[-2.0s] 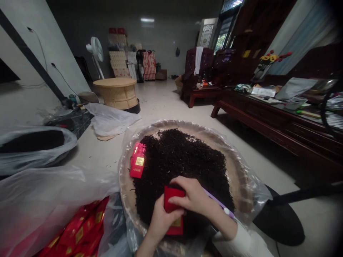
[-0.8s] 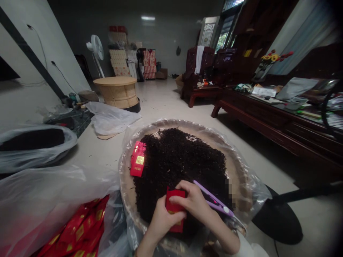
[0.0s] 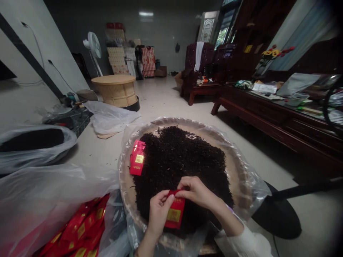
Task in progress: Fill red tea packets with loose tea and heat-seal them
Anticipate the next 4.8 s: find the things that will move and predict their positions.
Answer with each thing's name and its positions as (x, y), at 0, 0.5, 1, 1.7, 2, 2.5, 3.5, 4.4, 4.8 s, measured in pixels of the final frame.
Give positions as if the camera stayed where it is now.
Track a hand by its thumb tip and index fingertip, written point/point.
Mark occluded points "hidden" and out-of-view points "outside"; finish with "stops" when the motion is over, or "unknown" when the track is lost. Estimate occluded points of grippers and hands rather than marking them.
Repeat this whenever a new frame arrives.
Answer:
red tea packet with gold label: (174, 210) (175, 214) (171, 208) (178, 221) (178, 219) (176, 216) (175, 217) (174, 214) (173, 217)
purple heat-sealing iron: (228, 207) (215, 198) (204, 190) (183, 198) (183, 195) (182, 191) (184, 191) (192, 197) (193, 199)
left hand: (175, 194)/(176, 194) (183, 202)/(181, 197) (179, 199)/(177, 191) (186, 209)/(183, 201) (168, 186)/(180, 191) (164, 187)/(183, 198) (163, 187)/(184, 206) (163, 186)/(181, 195) (175, 191)/(173, 200)
right hand: (174, 193)/(178, 197) (178, 190)/(176, 187) (202, 196)/(198, 181) (178, 201)/(177, 201) (178, 197)/(171, 190) (178, 193)/(178, 195) (179, 194)/(179, 197) (185, 189)/(182, 183) (174, 193)/(179, 202)

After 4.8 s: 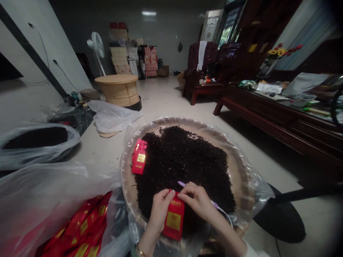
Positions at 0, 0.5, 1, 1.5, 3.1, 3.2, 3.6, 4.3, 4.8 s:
red tea packet with gold label: (174, 216) (174, 188) hidden hidden hidden hidden hidden hidden hidden
purple heat-sealing iron: (198, 196) (198, 196) (189, 197) (196, 197) (213, 189) stops
red tea packet with gold label: (139, 158) (139, 158) (139, 158) hidden (169, 199) (166, 199) (173, 205) (174, 211) (171, 211)
left hand: (177, 191)/(174, 199) (157, 184)/(164, 184) (141, 169)/(139, 162) unknown
right hand: (176, 192)/(180, 202) (184, 177)/(182, 185) (190, 189)/(188, 181) (198, 200)/(196, 188) (175, 186)/(176, 191) (175, 188)/(174, 193) (175, 196)/(174, 197) (179, 202)/(167, 203) (172, 203)/(168, 212)

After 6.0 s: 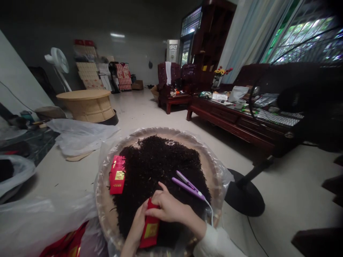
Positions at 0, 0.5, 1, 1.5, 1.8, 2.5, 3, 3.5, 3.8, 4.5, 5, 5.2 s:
red tea packet with gold label: (151, 223) (143, 216) (138, 214) (140, 213) (142, 212) (155, 199) (152, 196) (143, 205) (142, 208) (146, 202) (149, 207) (154, 204)
handful of dark tea leaves: hidden hidden hidden hidden (166, 188) (165, 176) (154, 185) hidden hidden hidden hidden hidden
left hand: (146, 201)/(156, 199) (137, 201)/(146, 196) (130, 200)/(140, 194) (134, 202)/(142, 195) (138, 201)/(145, 194) (155, 195)/(155, 187) (154, 194)/(149, 178) (135, 198)/(145, 186) (136, 207)/(147, 199) (144, 203)/(152, 197) (146, 197)/(156, 198) (146, 197)/(160, 193)
right hand: (145, 215)/(154, 219) (155, 207)/(155, 179) (153, 217)/(150, 199) (157, 211)/(155, 206) (159, 189)/(161, 188) (172, 162)/(163, 166) (165, 169)/(148, 172) (161, 187)/(156, 179) (164, 201)/(157, 201) (156, 187)/(151, 186) (150, 201)/(155, 205) (153, 191)/(155, 197)

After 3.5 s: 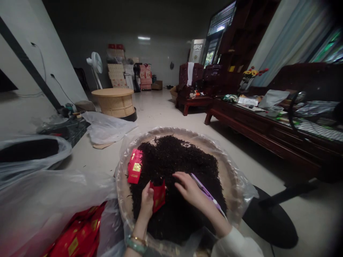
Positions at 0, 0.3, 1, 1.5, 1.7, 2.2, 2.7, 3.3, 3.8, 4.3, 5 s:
red tea packet with gold label: (158, 196) (157, 199) (160, 194) (163, 200) (168, 198) (167, 197) (168, 196) (169, 197) (171, 201) (169, 199) (171, 202)
left hand: (152, 189)/(160, 180) (152, 197)/(161, 193) (160, 195)/(166, 192) (161, 190)/(169, 193) (162, 190)/(173, 190) (160, 187)/(171, 195) (164, 193)/(173, 188) (164, 188)/(174, 195) (171, 201)/(176, 195) (168, 187)/(168, 185) (173, 191)/(174, 188)
right hand: (175, 184)/(171, 176) (177, 198)/(169, 197) (172, 182)/(167, 181) (165, 194)/(168, 199) (168, 186)/(169, 192) (169, 197)/(172, 200) (167, 201)/(172, 200) (165, 197)/(169, 200) (163, 187)/(173, 189) (166, 188)/(170, 185) (170, 187)/(172, 190)

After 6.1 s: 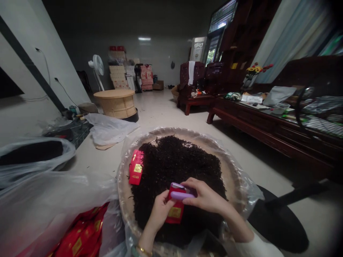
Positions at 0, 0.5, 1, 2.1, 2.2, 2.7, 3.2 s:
purple heat-sealing iron: (187, 193) (186, 193) (182, 193) (178, 192) (179, 192) (181, 191) (186, 185)
left hand: (178, 197)/(179, 194) (178, 198)/(177, 197) (178, 198)/(177, 192) (162, 189)/(180, 196) (161, 188)/(179, 194) (160, 187)/(178, 193) (159, 186)/(177, 192)
right hand: (182, 201)/(177, 188) (181, 196)/(177, 191) (178, 197)/(173, 192) (175, 197)/(172, 191) (175, 196)/(172, 191) (177, 195)/(173, 191) (182, 190)/(180, 182)

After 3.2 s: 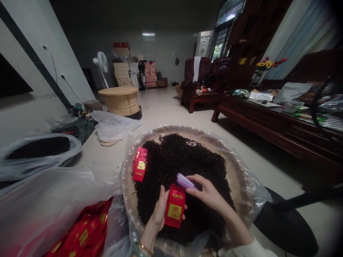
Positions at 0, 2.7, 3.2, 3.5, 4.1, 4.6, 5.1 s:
purple heat-sealing iron: (191, 184) (206, 196) stops
red tea packet with gold label: (140, 165) (140, 164) (168, 176) (175, 206) (173, 203) (176, 200) (180, 205)
left hand: (163, 184)/(181, 191) (134, 174)/(135, 168) (170, 189)/(168, 187) (164, 198)/(161, 183) (172, 199)/(173, 198) (173, 200)/(174, 195) (174, 202)/(177, 199)
right hand: (186, 189)/(184, 180) (180, 205)/(175, 201) (177, 196)/(172, 188) (185, 200)/(180, 200) (182, 197)/(181, 182) (184, 197)/(176, 195) (181, 206)/(178, 210)

